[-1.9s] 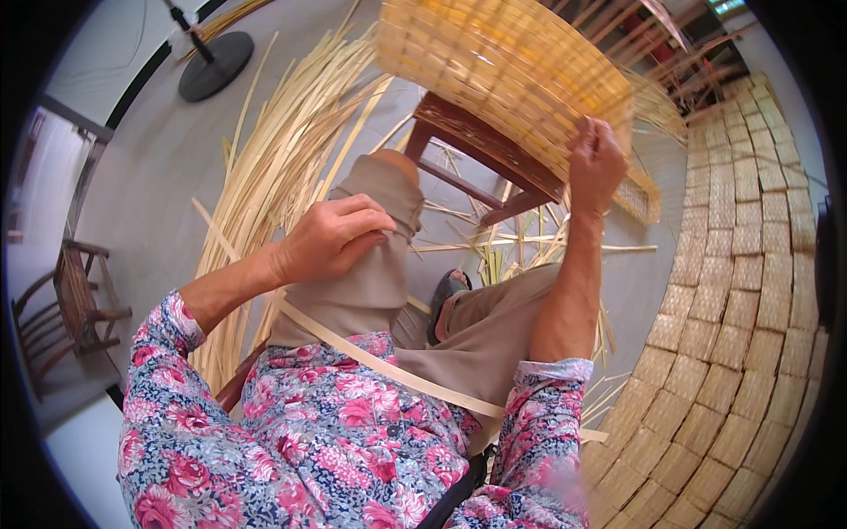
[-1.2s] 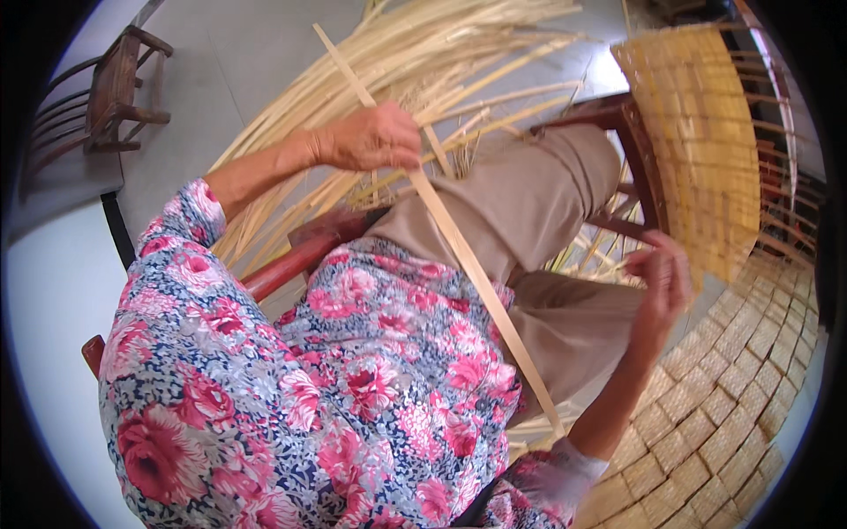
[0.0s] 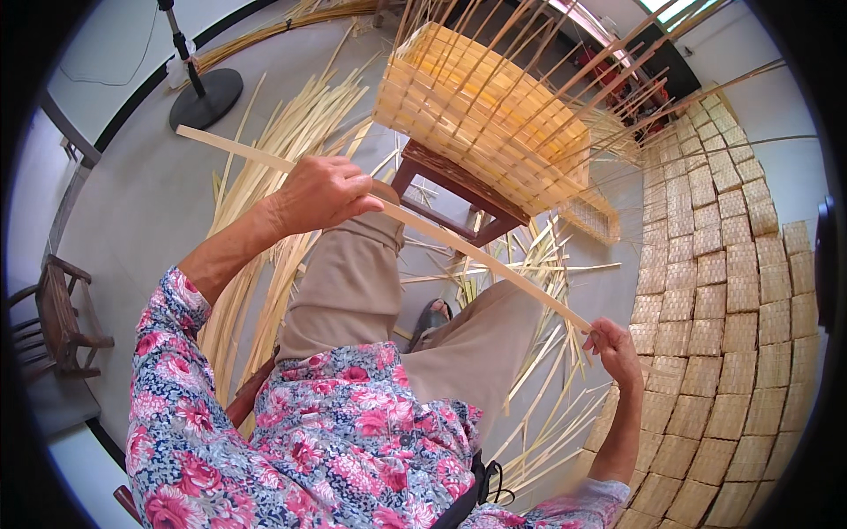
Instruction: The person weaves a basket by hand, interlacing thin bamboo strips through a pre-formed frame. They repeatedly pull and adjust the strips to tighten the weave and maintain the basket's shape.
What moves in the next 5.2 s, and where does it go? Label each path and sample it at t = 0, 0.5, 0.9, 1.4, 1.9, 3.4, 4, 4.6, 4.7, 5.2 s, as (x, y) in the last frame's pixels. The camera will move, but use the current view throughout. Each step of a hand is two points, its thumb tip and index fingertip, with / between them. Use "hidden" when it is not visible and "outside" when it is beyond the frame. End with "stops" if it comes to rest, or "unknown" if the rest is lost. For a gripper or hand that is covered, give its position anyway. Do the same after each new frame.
long flat bamboo strip: (410, 220) (459, 241) (437, 251) (469, 227) (509, 112) (582, 345) (719, 354) (699, 273) (636, 145) (600, 187)
left hand: (379, 207)/(353, 194) (476, 260)/(460, 238) (450, 38)/(439, 8) (503, 74)/(505, 8) (530, 53)/(534, 58) (594, 163)/(583, 152) (562, 128)/(574, 131) (548, 135)/(561, 147) (554, 140)/(568, 152) (549, 118)/(559, 126)
right hand: (592, 335)/(586, 334) (540, 311)/(532, 314) (540, 302)/(539, 299) (543, 265)/(541, 263) (517, 151)/(515, 147) (591, 300)/(589, 293) (707, 364)/(710, 350) (707, 239)/(695, 214) (653, 202)/(645, 181) (611, 230)/(604, 216)

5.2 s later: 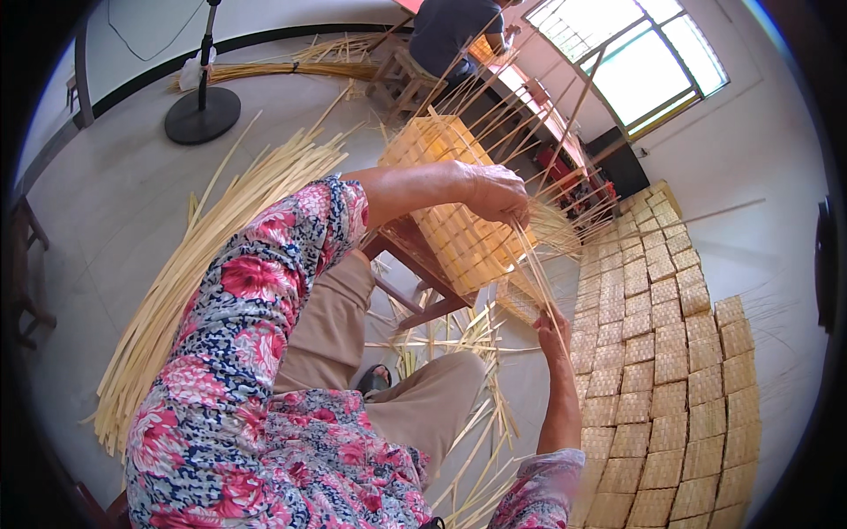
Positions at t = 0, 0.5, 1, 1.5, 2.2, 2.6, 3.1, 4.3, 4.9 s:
woven bamboo basket: (453, 212) (458, 199) (461, 204) (461, 199) (472, 202) (484, 216) (487, 261) (480, 253) (478, 209)
long flat bamboo strip: (540, 278) (507, 242) (500, 228) (505, 226) (507, 243) (504, 272) (509, 276) (466, 271) (480, 238)
left hand: (509, 220)/(516, 227) (456, 26)/(447, 13) (453, 194)/(490, 180) (454, 186)/(483, 174) (440, 212)/(471, 196) (484, 245)/(498, 240) (491, 250)/(487, 247) (446, 271)/(450, 267) (437, 236)/(429, 230)
right hand: (545, 314)/(540, 302) (549, 316)/(548, 307) (533, 288)/(530, 278) (544, 283)/(536, 276) (530, 287)/(530, 282) (499, 271)/(497, 262) (497, 264)/(494, 254) (462, 272)/(468, 275) (473, 247)/(478, 243)

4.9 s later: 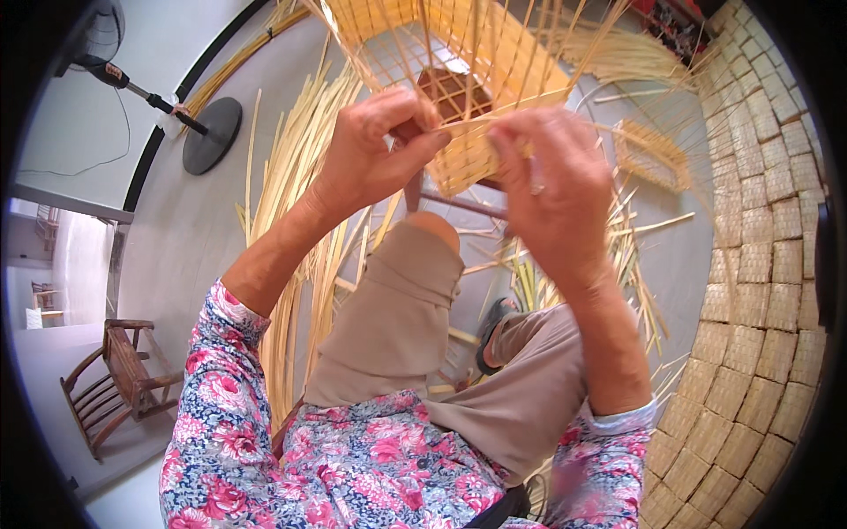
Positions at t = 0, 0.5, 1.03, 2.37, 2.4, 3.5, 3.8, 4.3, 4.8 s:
woven bamboo basket: (457, 73) (429, 49) (436, 58) (482, 67) (481, 65) (459, 75) (449, 71) (480, 96) (496, 90)
long flat bamboo strip: (510, 114) (545, 164) (561, 209) (621, 118) (624, 120) (549, 122) (547, 133) (555, 140) (570, 151)
left hand: (446, 137)/(428, 135) (442, 140)/(430, 133) (457, 142)/(438, 130) (476, 127)/(467, 125) (475, 129)/(467, 126) (388, 138)/(340, 72) (388, 73)/(359, 53) (381, 62)/(350, 35) (442, 101)/(454, 55)
right hand: (491, 138)/(502, 127) (569, 74)/(535, 81) (505, 94)/(491, 99) (660, 151)/(635, 140) (662, 153)/(636, 143) (578, 133)/(568, 128) (565, 145)/(555, 136) (565, 144)/(552, 137) (542, 139)/(529, 130)

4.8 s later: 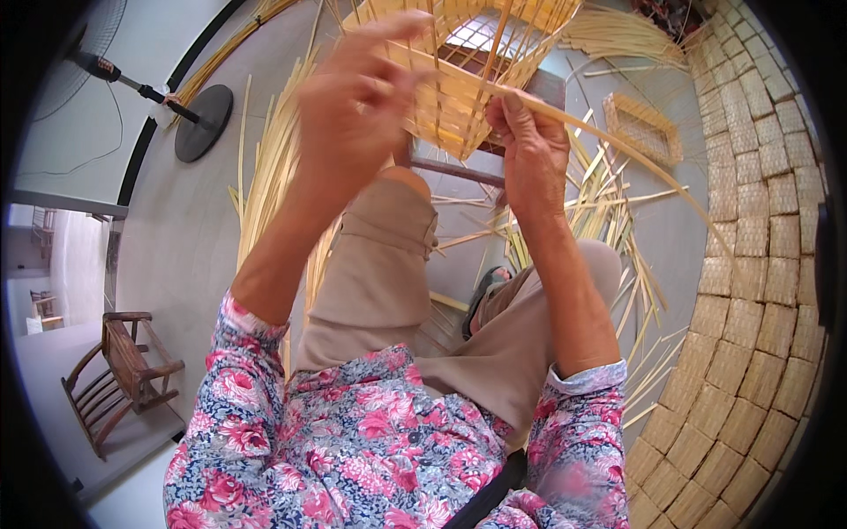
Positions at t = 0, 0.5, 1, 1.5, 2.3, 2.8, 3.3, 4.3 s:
woven bamboo basket: (463, 53) (471, 18) (436, 26) (419, 45) (435, 38) (429, 23) (430, 26) (440, 30)
long flat bamboo strip: (543, 108) (545, 106) (476, 95) (443, 96) (460, 86) (514, 133) (504, 151) (534, 62)
left hand: (403, 65)/(409, 19) (476, 84)/(469, 84) (451, 92)/(445, 86) (428, 98)/(428, 95) (412, 92)/(398, 88) (416, 113)/(404, 100) (421, 110)/(415, 95) (416, 93)/(409, 89)
right hand: (513, 98)/(500, 91) (503, 93)/(493, 91) (477, 104)/(494, 106) (450, 91)/(472, 96) (446, 102)/(453, 92) (503, 50)/(465, 42) (487, 50)/(477, 42) (567, 71)/(543, 64)

